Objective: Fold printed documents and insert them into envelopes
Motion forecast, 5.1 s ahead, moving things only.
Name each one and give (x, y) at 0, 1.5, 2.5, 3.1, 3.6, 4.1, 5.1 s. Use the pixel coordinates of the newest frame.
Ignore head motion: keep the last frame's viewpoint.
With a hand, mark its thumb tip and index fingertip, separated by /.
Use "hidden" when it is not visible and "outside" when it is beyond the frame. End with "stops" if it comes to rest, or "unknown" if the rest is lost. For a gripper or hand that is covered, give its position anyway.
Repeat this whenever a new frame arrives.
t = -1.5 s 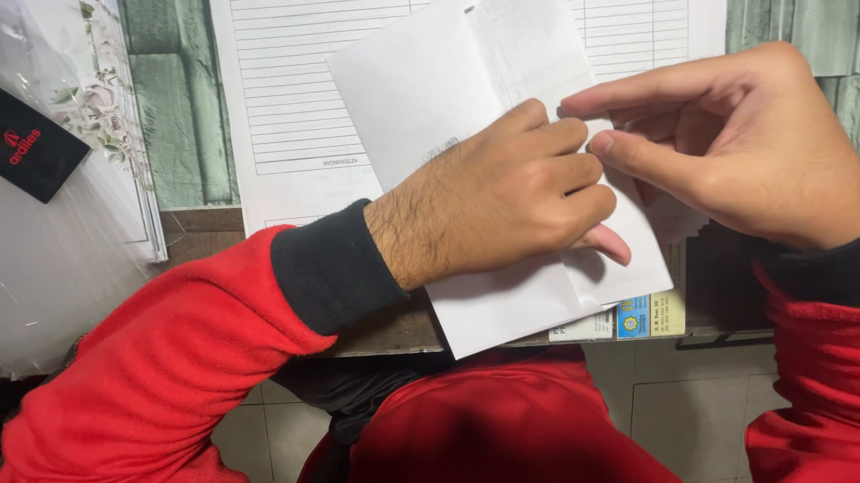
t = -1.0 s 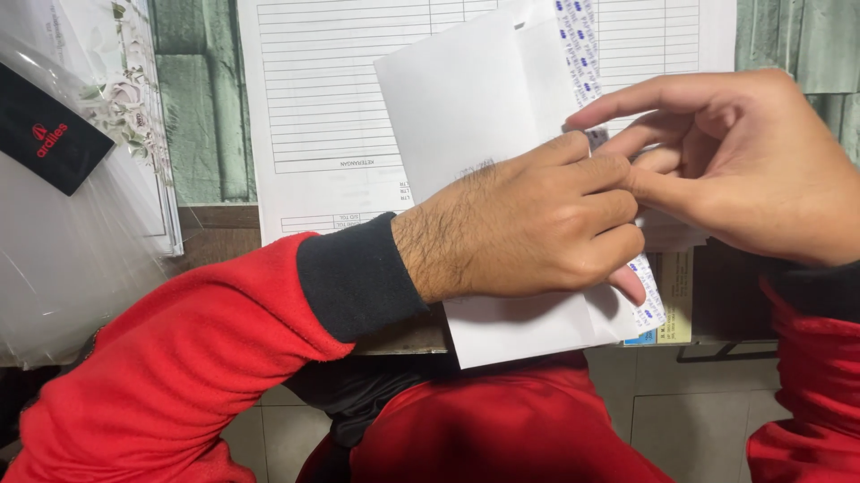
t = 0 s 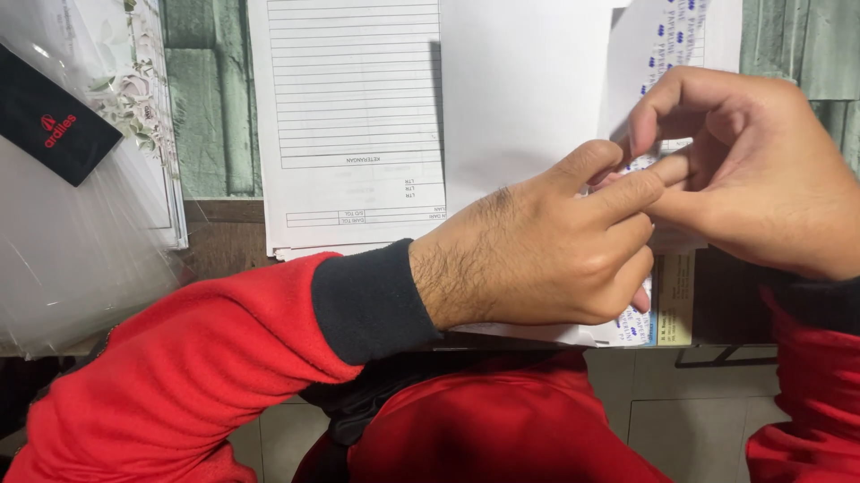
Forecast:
white envelope: (551, 148) (494, 141) (106, 79) (114, 93) (129, 95) stops
printed form sheet: (370, 101) (370, 101) (370, 101) (494, 84) (499, 82) (513, 69) (503, 69)
left hand: (653, 241)/(586, 254) (461, 175)/(396, 50) (256, 183)/(165, 97) (216, 185)/(140, 83) (329, 206)/(308, 127) stops
right hand: (621, 185)/(641, 159) (679, 93)/(693, 65) (749, 56)/(724, 33) (731, 74)/(744, 27) (736, 96)/(739, 4) (730, 93)/outside (706, 103)/(702, 32)

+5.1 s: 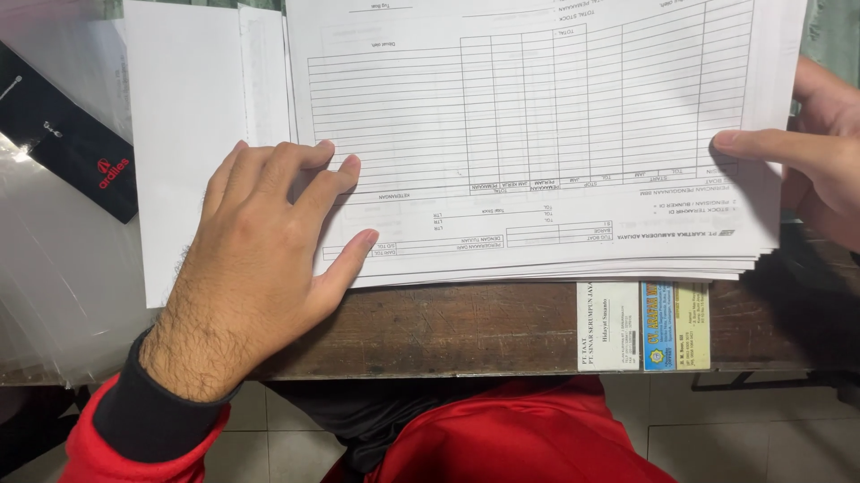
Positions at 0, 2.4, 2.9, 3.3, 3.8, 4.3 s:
white envelope: (208, 148) (259, 114) (279, 142) stops
white envelope: hidden hidden hidden hidden (637, 93) (635, 144)
left hand: (369, 237)/(351, 172) (311, 196)/(290, 116) (403, 217)/(385, 103) (600, 240)/(579, 121) (571, 159)/(559, 123) (546, 206)/(572, 196)

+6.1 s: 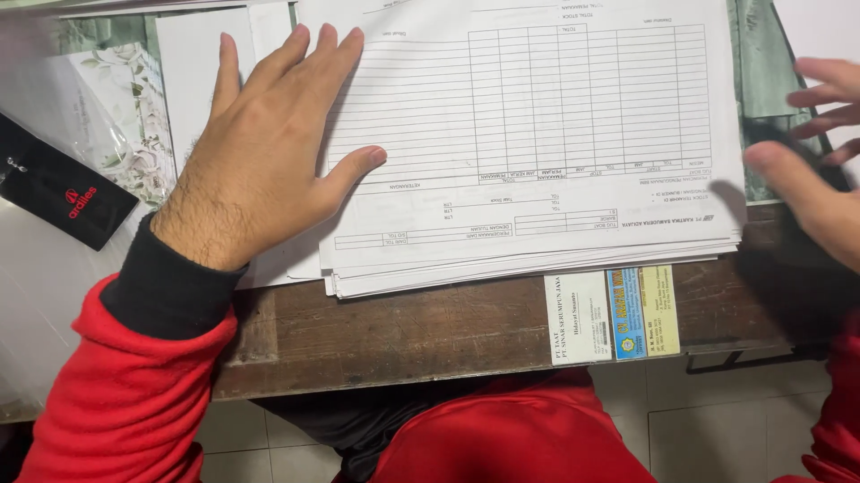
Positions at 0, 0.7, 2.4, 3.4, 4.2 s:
printed form sheet: (524, 114) (506, 125) (604, 147) (553, 168) (521, 149)
left hand: (380, 159)/(357, 33) (339, 71)/(325, 20) (478, 203)/(530, 159) (464, 230)/(473, 187) (410, 143)/(414, 88)

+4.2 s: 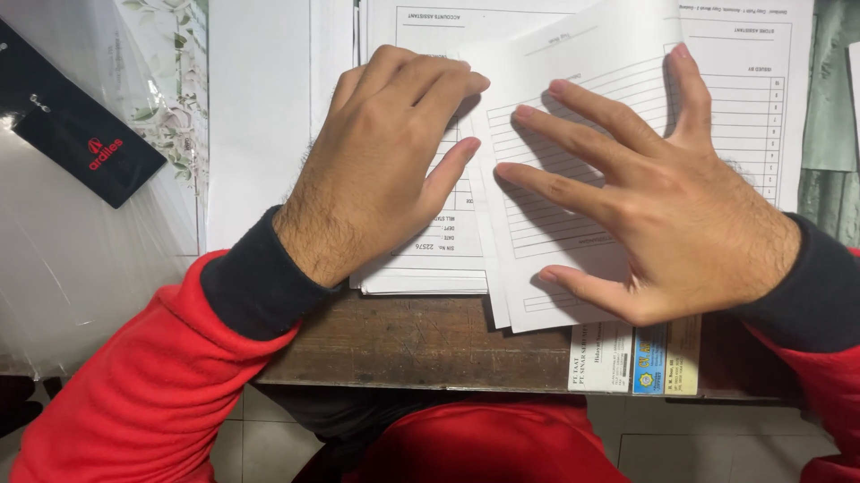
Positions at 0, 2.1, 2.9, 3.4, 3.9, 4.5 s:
printed form sheet: (585, 168) hidden (558, 174) (554, 157) (577, 162) (578, 294)

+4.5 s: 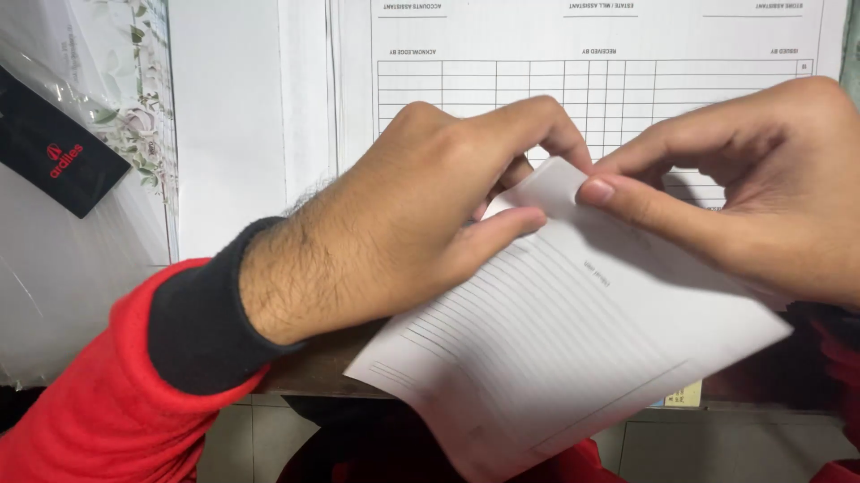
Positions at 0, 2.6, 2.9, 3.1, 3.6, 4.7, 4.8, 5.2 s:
printed form sheet: (564, 322) (638, 190) (642, 195) (635, 194) (614, 187) (599, 181) (592, 181) (581, 190)
left hand: (541, 223)/(575, 168) (517, 152)/(526, 83) (516, 150)/(523, 96) (509, 139)/(521, 88) (491, 120)/(504, 70) (464, 90)/(454, 122) (461, 89)/(457, 122) (478, 210)/(493, 122)

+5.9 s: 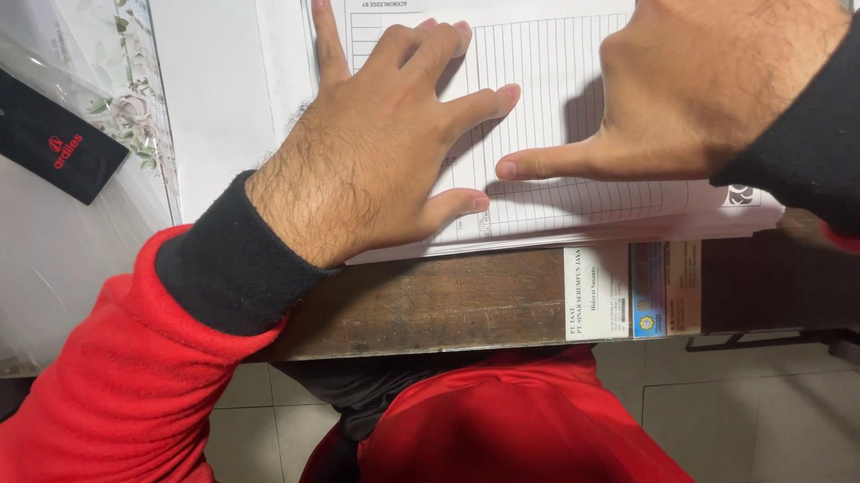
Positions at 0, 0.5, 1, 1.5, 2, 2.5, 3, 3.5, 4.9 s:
printed form sheet: (537, 127) (492, 142) (482, 142) (483, 145) (533, 136) (540, 137) (464, 152) (527, 137) (501, 96)
left hand: (483, 214)/(511, 96) (475, 228)/(479, 101) (463, 235)/(471, 105) (431, 252)/(462, 105) (422, 256)/(507, 89) (400, 271)/(505, 89) (395, 266)/(466, 87) (391, 270)/(499, 76) (436, 124)/outside
right hand: (517, 169)/(688, 124) (466, 243)/(586, 128) (465, 242)/(561, 129) (480, 247)/(527, 126) (650, 202)/(583, 66) (699, 254)/(566, 65) (455, 259)/(540, 136) (621, 243)/(570, 64) (635, 64)/outside

